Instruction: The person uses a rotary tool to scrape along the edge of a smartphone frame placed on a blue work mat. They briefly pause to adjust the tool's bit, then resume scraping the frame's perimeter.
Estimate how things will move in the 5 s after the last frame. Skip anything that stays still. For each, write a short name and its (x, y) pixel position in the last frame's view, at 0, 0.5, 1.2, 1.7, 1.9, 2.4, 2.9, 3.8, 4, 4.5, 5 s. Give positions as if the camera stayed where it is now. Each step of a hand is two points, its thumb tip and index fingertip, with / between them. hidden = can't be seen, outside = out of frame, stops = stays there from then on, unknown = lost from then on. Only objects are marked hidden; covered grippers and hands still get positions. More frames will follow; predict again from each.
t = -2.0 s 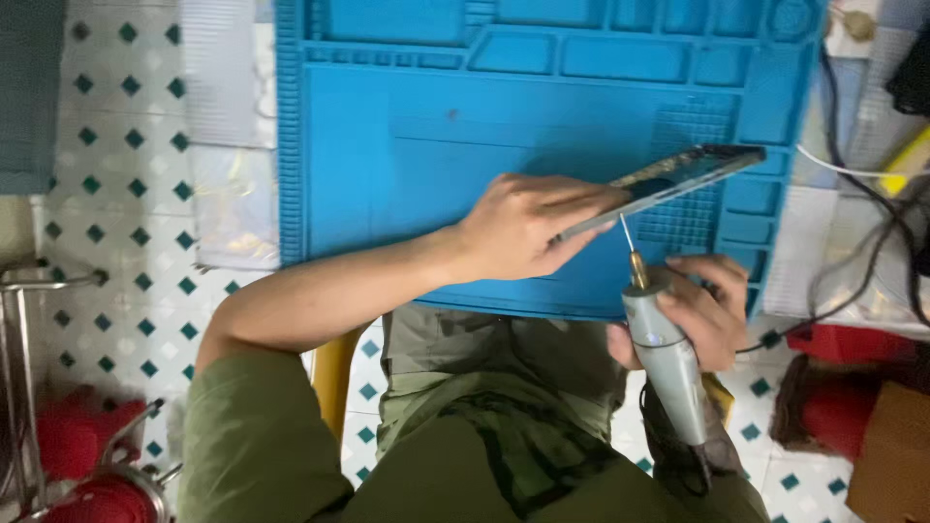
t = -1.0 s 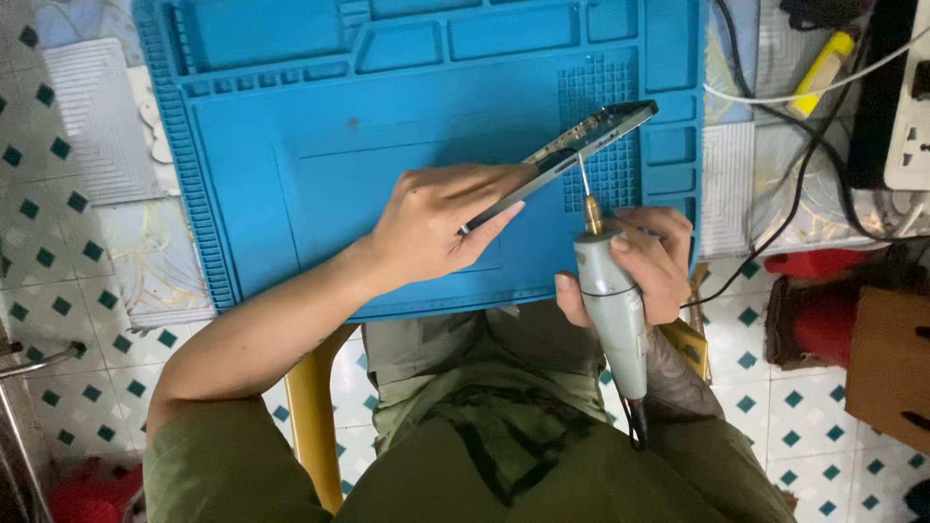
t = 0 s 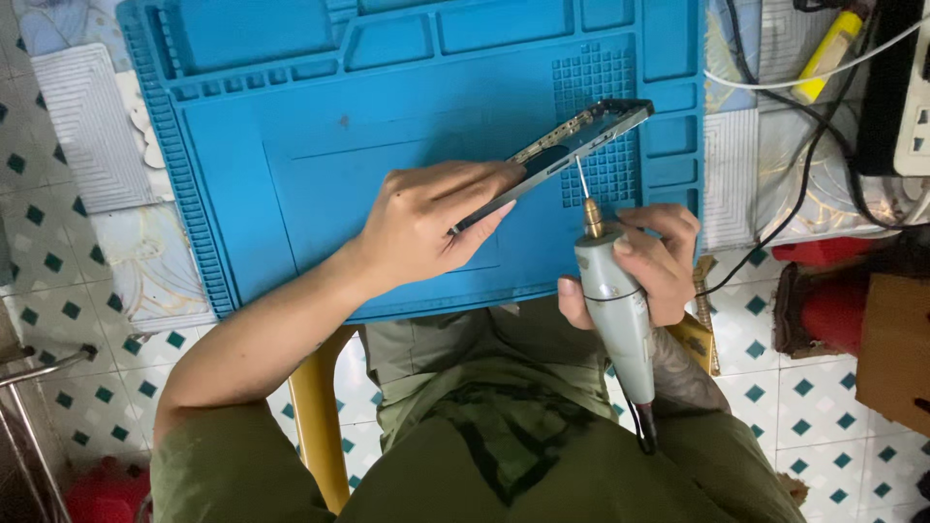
dark green smartphone frame: (554, 160) (554, 161) (554, 159) (547, 153) (515, 135) (511, 129) (498, 169) stops
grey corded rotary tool: (615, 302) (620, 299) (627, 304) (626, 307) (622, 314) (705, 269) (580, 375) outside outside outside outside
left hand: (508, 203)/(527, 182) (506, 203)/(526, 185) (507, 200)/(527, 176) (502, 194)/(521, 164) (482, 160)/(481, 115) (466, 134)/(468, 89) (568, 363)/(591, 340) outside outside outside outside
right hand: (561, 280)/(610, 239) (564, 276)/(620, 234) (570, 284)/(629, 242) (570, 293)/(625, 246) (570, 302)/(624, 263) (680, 258)/(715, 232) (598, 389)/(667, 362) outside/(547, 512) outside outside outside

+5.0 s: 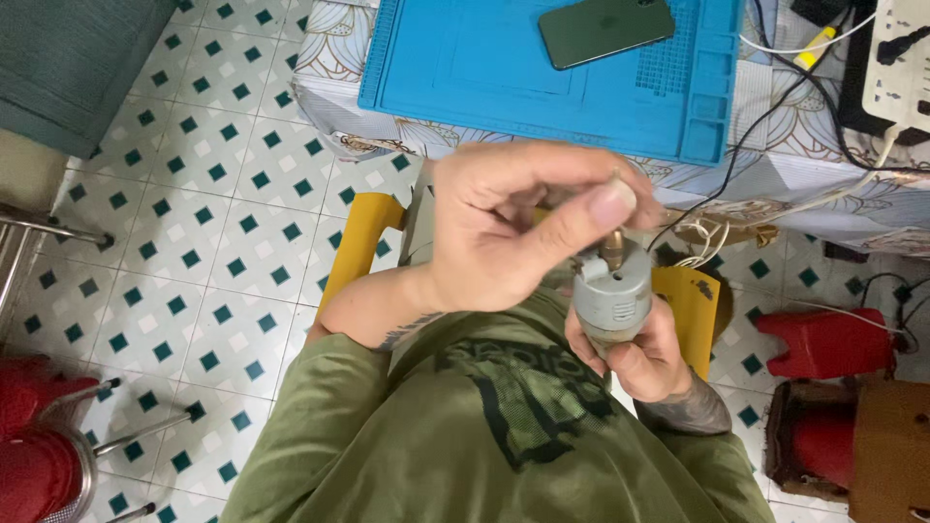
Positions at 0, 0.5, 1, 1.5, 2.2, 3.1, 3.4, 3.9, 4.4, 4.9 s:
grey corded rotary tool: (612, 295) (609, 297) (593, 297) (596, 294) (591, 289) (598, 268) (599, 272) (601, 288) (616, 322) (621, 326)
left hand: (619, 206)/(640, 190) (614, 196)/(617, 176) (578, 199)/(593, 181) (586, 212)/(598, 204) (604, 252)/(605, 230) (612, 242)/(593, 236) (613, 246)/(603, 243) (611, 259)/(616, 238) (615, 274)/(643, 258) (614, 262)/(614, 256)
right hand: (617, 353)/(593, 345) (610, 354)/(589, 340) (595, 354)/(574, 312) (600, 351)/(575, 306) (603, 319)/(571, 233) (568, 261)/(579, 255) (565, 278)/(561, 266) (593, 281)/(564, 266) (625, 319)/(565, 302) (636, 330)/(579, 339)

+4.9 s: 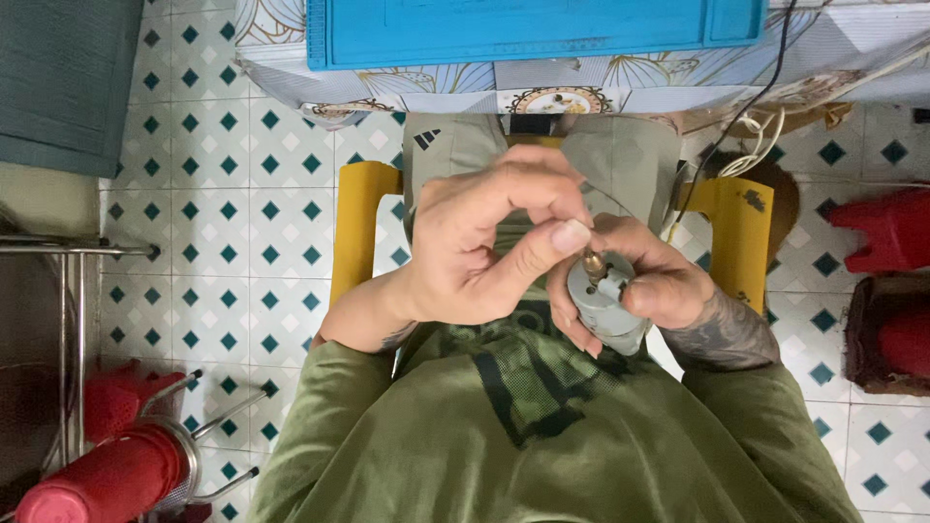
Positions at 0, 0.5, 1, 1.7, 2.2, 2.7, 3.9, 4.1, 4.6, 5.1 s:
grey corded rotary tool: (606, 301) (606, 316) (622, 318) (612, 314) (600, 318) (614, 313) (620, 309) (619, 309) (601, 305) (589, 294)
left hand: (577, 230)/(581, 218) (540, 206)/(551, 200) (574, 228)/(606, 210) (602, 249)/(589, 241) (542, 215)/(539, 210) (507, 193)/(573, 181) (404, 211)/(589, 180) (535, 235)/(601, 183) (575, 192)/(584, 191) (590, 234)/(594, 197)
right hand: (627, 301)/(570, 310) (631, 311)/(573, 341) (655, 308)/(589, 339) (642, 309)/(581, 334) (627, 317)/(563, 341) (643, 310)/(579, 337) (655, 304)/(584, 327) (650, 305)/(585, 326) (619, 294)/(560, 310) (611, 292)/(557, 288)

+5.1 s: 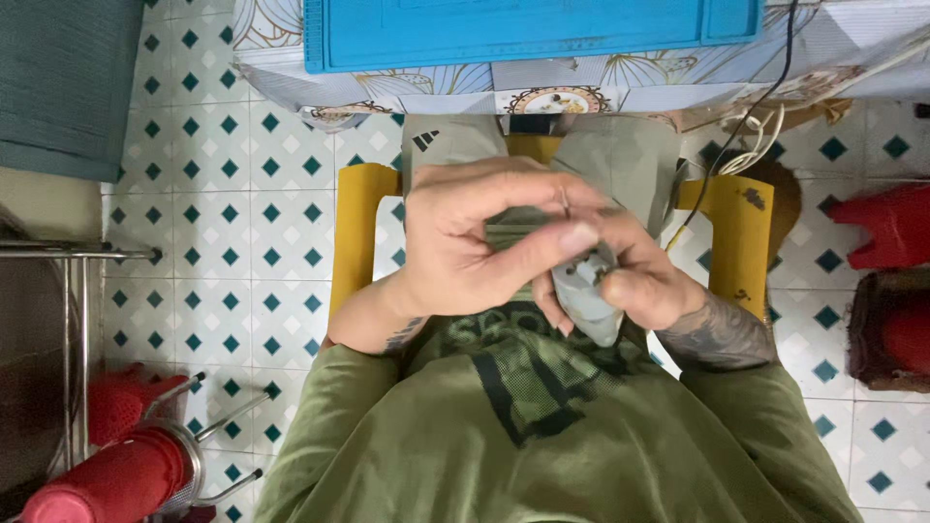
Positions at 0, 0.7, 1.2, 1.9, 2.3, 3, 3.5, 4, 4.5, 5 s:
grey corded rotary tool: (587, 291) (547, 166) (532, 160) (532, 160) (528, 130) (650, 4) (647, 74) (667, 21) (665, 11) (660, 18)
left hand: (588, 230)/(592, 193) (526, 149)/(530, 99) (532, 171)/(516, 108) (533, 171)/(517, 112) (491, 91)/(506, 43) (520, 6)/outside outside outside outside outside
right hand: (609, 288)/(556, 285) (535, 190)/(527, 151) (531, 179)/(528, 160) (522, 185)/(531, 162) (570, 118)/(555, 85) (616, 20)/outside (614, 111)/(650, 39) (637, 51)/outside (636, 44)/outside (635, 49)/outside

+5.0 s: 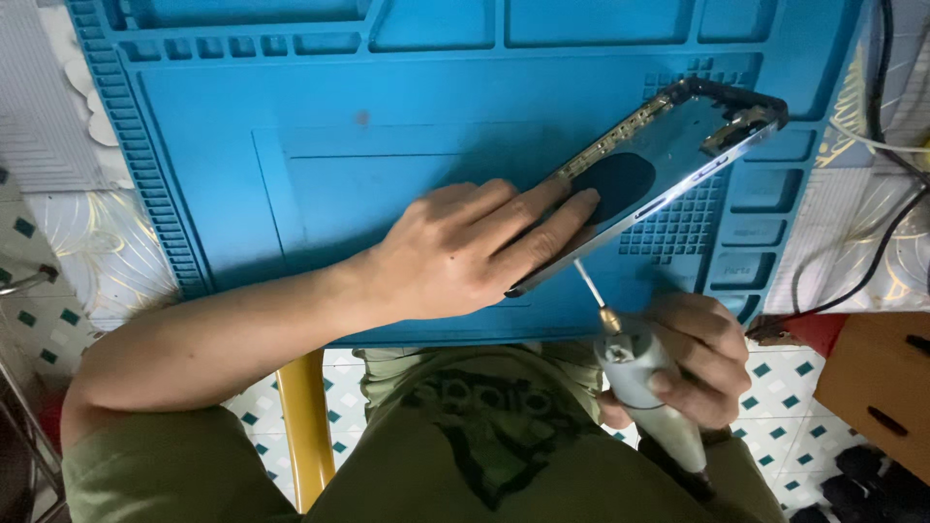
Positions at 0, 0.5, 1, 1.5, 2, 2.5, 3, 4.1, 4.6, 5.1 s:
dark green smartphone frame: (645, 173) (646, 171) (642, 172) (645, 169) (642, 171) (635, 176) (634, 175) (634, 177) (644, 174) (629, 200)
grey corded rotary tool: (647, 386) (645, 383) (657, 379) (643, 385) (645, 375) (631, 381) (632, 382) (627, 380) stops
left hand: (563, 237)/(589, 201) (562, 233)/(589, 201) (562, 236)/(588, 201) (569, 229)/(590, 200) (578, 224)/(588, 193) (576, 234)/(585, 196) (578, 235)/(587, 195) (580, 233)/(587, 195) (567, 232)/(583, 198) (561, 253)/(592, 213)
right hand: (614, 413)/(669, 373) (614, 407)/(671, 367) (621, 401)/(671, 372) (611, 404)/(669, 370) (608, 404)/(662, 366) (594, 397)/(632, 377) (597, 396)/(628, 376) (600, 394)/(630, 370) (609, 408)/(647, 371) (574, 380)/(628, 349)

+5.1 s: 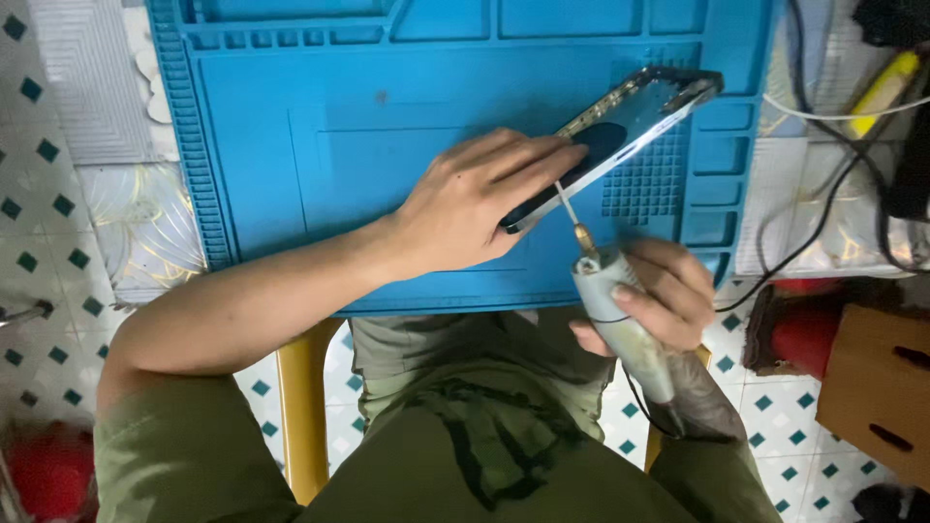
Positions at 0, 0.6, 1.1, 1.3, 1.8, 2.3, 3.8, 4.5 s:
right hand: (573, 330)/(620, 289) (574, 338)/(619, 301) (573, 340)/(617, 310) (577, 343)/(621, 311) (579, 342)/(625, 309) (580, 347)/(631, 310) (585, 323)/(649, 298) (585, 321)/(650, 295)

